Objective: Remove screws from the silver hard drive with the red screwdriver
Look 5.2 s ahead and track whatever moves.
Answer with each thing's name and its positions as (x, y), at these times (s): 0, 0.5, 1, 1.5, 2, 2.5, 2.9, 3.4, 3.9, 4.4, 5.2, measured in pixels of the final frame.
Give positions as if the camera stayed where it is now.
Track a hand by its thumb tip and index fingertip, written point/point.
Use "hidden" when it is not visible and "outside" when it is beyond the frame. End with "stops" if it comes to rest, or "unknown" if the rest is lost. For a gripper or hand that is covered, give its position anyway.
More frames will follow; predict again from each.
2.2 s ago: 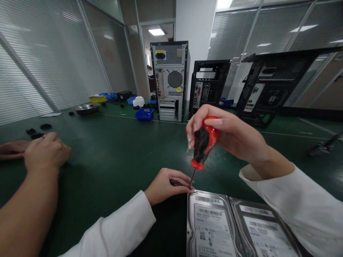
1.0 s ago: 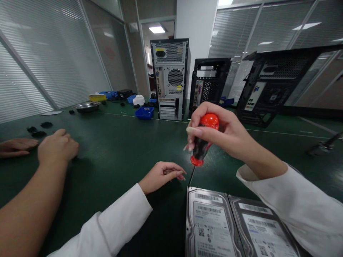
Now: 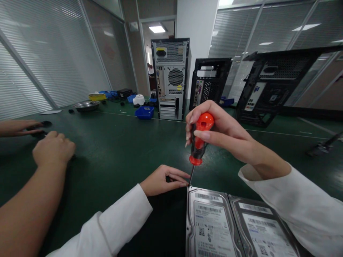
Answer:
red and black screwdriver: (199, 148) (199, 150) (207, 152) (205, 152) (204, 156) (200, 153) (206, 153) (199, 153) (198, 150) (206, 154) (200, 153)
right hand: (198, 135)/(193, 125) (192, 150)/(193, 130) (195, 148)/(206, 137) (211, 111)/(199, 129) (193, 142)/(205, 145) (201, 134)/(196, 136) (193, 128)/(201, 140) (200, 131)/(197, 130) (198, 126)/(199, 125) (200, 140)/(207, 137) (202, 132)/(196, 133)

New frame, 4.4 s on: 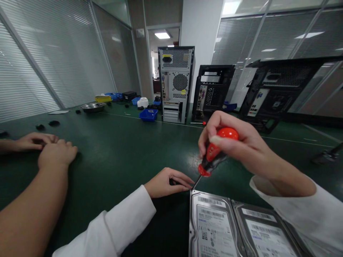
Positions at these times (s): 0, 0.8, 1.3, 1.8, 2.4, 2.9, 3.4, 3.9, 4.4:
left hand: (190, 192)/(193, 184) (190, 192)/(193, 184) (190, 191)/(192, 183) (199, 195)/(198, 178) (200, 196)/(197, 185) (199, 197)/(199, 183) (191, 181)/(194, 178) (193, 186)/(195, 181) (193, 189)/(197, 183)
right hand: (207, 144)/(212, 142) (209, 137)/(203, 137) (215, 132)/(198, 137) (202, 136)/(201, 135) (214, 123)/(202, 128) (201, 133)/(204, 135) (209, 128)/(202, 132) (202, 130)/(204, 131) (212, 135)/(208, 136)

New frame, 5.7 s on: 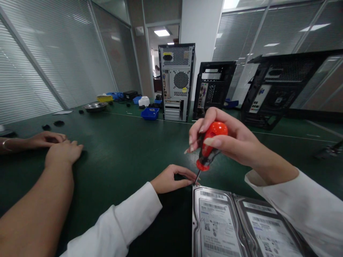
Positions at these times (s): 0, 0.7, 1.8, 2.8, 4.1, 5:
right hand: (206, 142)/(206, 135) (206, 138)/(208, 130) (208, 131)/(199, 131) (205, 124)/(203, 120) (202, 143)/(201, 131) (204, 121)/(192, 135)

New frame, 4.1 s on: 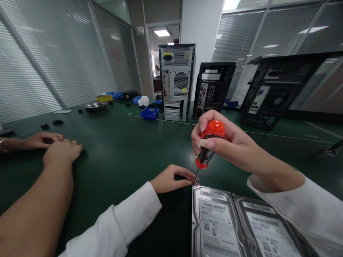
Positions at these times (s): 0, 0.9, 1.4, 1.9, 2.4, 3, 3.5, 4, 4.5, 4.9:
left hand: (196, 185)/(199, 181) (196, 185)/(199, 181) (196, 185)/(199, 181) (196, 181)/(199, 178) (186, 164)/(173, 169) stops
right hand: (203, 143)/(202, 131) (206, 121)/(193, 135) (206, 122)/(192, 126) (202, 138)/(195, 126) (205, 136)/(205, 131) (198, 144)/(198, 135) (211, 125)/(201, 128) (211, 132)/(203, 129) (208, 122)/(198, 127) (199, 136)/(199, 130)

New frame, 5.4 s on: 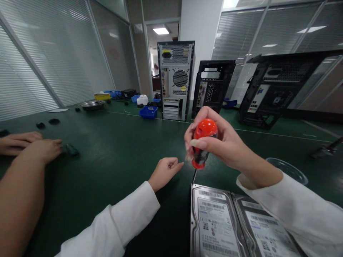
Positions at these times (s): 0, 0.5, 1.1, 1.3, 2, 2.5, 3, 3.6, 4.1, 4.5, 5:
right hand: (191, 144)/(198, 131) (201, 117)/(195, 128) (196, 121)/(188, 127) (200, 115)/(192, 128) (193, 125)/(196, 127) (193, 128)/(182, 128) (187, 136)/(196, 132) (185, 141)/(195, 135) (192, 129)/(193, 133) (201, 118)/(186, 133) (201, 120)/(183, 125)

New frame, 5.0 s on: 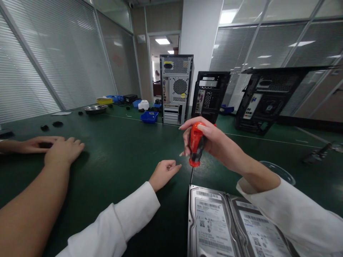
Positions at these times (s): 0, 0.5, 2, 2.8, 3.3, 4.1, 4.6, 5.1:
right hand: (197, 126)/(182, 130) (190, 137)/(192, 134) (189, 137)/(192, 137) (193, 134)/(191, 127) (188, 146)/(193, 136) (189, 141)/(193, 133) (185, 153)/(195, 137) (194, 133)/(184, 122)

